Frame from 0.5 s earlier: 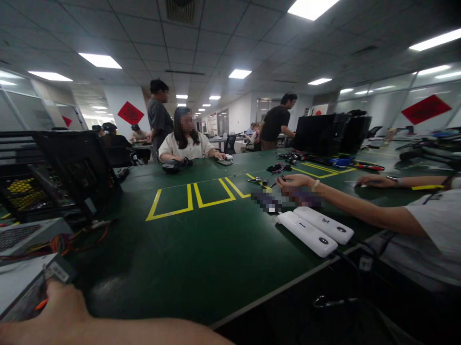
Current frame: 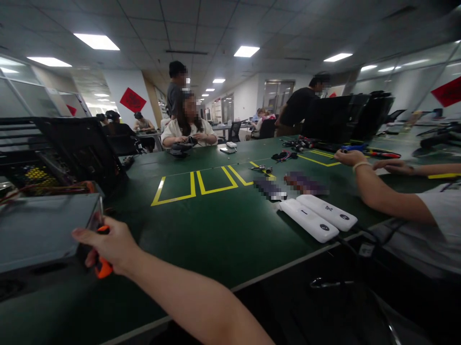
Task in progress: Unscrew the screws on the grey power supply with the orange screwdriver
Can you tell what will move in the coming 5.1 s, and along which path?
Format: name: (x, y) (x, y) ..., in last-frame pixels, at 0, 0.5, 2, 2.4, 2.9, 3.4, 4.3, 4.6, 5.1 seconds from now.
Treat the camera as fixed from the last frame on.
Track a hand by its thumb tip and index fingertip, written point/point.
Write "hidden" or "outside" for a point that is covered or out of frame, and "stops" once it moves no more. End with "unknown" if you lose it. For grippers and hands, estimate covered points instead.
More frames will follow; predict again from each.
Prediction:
grey power supply with coloured wires: (47, 240) (191, 204) (178, 208) stops
orange and black screwdriver: (103, 249) (228, 200) (228, 209) (234, 203) (229, 229) (235, 228) (232, 231) (231, 233) (209, 245)
right hand: (63, 237)/(80, 226) (211, 187)/(210, 183) (219, 191)/(220, 191) (227, 194)/(230, 183) (228, 234)/(230, 219) (234, 234)/(237, 229) (232, 236)/(235, 232) (229, 240)/(232, 234) (209, 251)/(211, 245)

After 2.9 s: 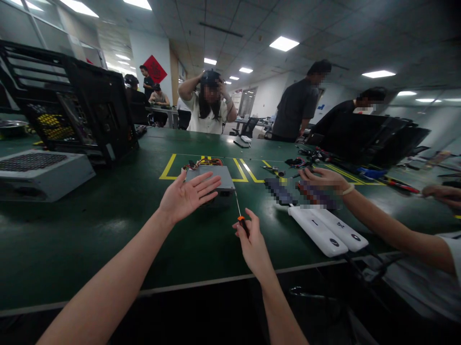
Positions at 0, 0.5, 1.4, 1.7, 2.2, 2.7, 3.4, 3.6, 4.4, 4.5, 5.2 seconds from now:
orange and black screwdriver: (241, 219) (248, 220) (246, 222) (245, 224) (222, 230) (223, 229) (222, 231) (224, 230) (232, 236) (231, 236) (229, 230)
left hand: (188, 170)/(214, 173) (203, 178)/(201, 192) (216, 212)/(215, 212) (217, 198)/(219, 198) (212, 187)/(213, 185) (214, 193)/(216, 181) (214, 197)/(218, 182) (215, 196)/(219, 183) (220, 210)/(222, 207) stops
right hand: (240, 224)/(243, 210) (247, 225)/(249, 221) (245, 228)/(248, 224) (243, 231)/(246, 226) (222, 236)/(223, 231) (222, 236)/(224, 231) (221, 237)/(223, 233) (223, 236)/(224, 232) (231, 229)/(230, 229) (230, 228)/(229, 229) (228, 224)/(227, 223)

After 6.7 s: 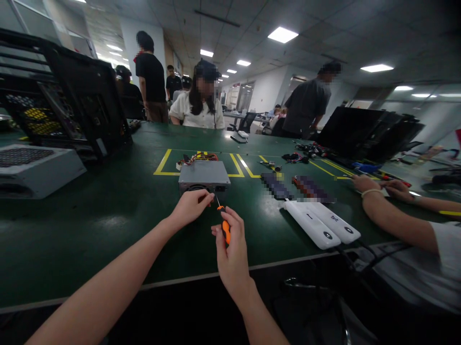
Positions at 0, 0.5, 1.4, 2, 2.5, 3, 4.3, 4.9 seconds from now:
orange and black screwdriver: (224, 221) (224, 212) (206, 221) stops
left hand: (216, 196)/(213, 204) (203, 186)/(207, 180) (196, 184)/(199, 183) (196, 185)/(198, 185) (194, 189)/(200, 182) (209, 203)/(212, 212) (190, 187)/(195, 184) (192, 189)/(195, 185)
right hand: (221, 232)/(220, 214) (219, 223)/(219, 223) (200, 248)/(196, 230) (202, 248)/(197, 229) (202, 249)/(197, 229) (201, 249)/(196, 230) (203, 250)/(201, 238) (199, 253)/(199, 236)

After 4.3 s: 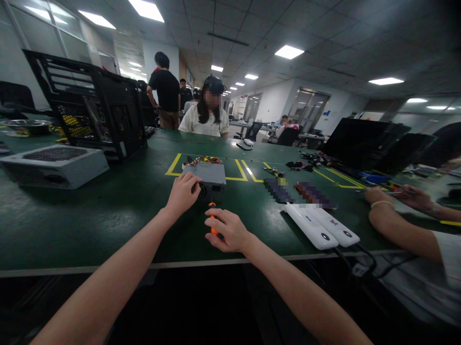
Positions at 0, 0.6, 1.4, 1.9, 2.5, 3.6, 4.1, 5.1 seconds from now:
left hand: (198, 184)/(203, 182) (200, 186)/(202, 183) (201, 186)/(202, 184) (200, 186)/(202, 184) (199, 187)/(202, 181) (200, 189)/(202, 181) (206, 192)/(202, 180) (204, 191)/(202, 180)
right hand: (207, 236)/(206, 226) (204, 238)/(205, 224) (211, 233)/(206, 224) (205, 237)/(206, 220) (201, 240)/(206, 219) (204, 235)/(200, 218) (203, 235)/(199, 218) (201, 238)/(196, 220)

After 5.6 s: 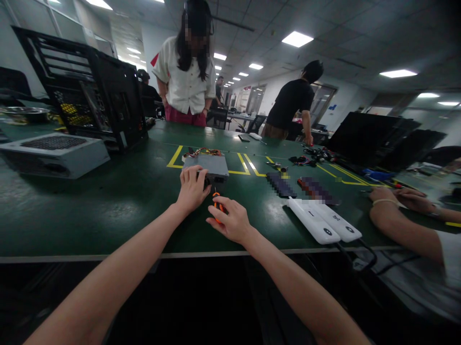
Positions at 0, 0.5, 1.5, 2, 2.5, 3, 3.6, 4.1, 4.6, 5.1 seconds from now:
orange and black screwdriver: (218, 203) (215, 202) (210, 206) (216, 207) (215, 207) (211, 208) stops
left hand: (209, 185)/(208, 172) (215, 190)/(220, 188) (209, 183)/(213, 171) stops
right hand: (208, 221)/(208, 211) (210, 222)/(205, 210) (205, 229)/(201, 211) (208, 226)/(210, 215) (207, 228)/(207, 214) (206, 230)/(201, 212) (203, 233)/(201, 216) stops

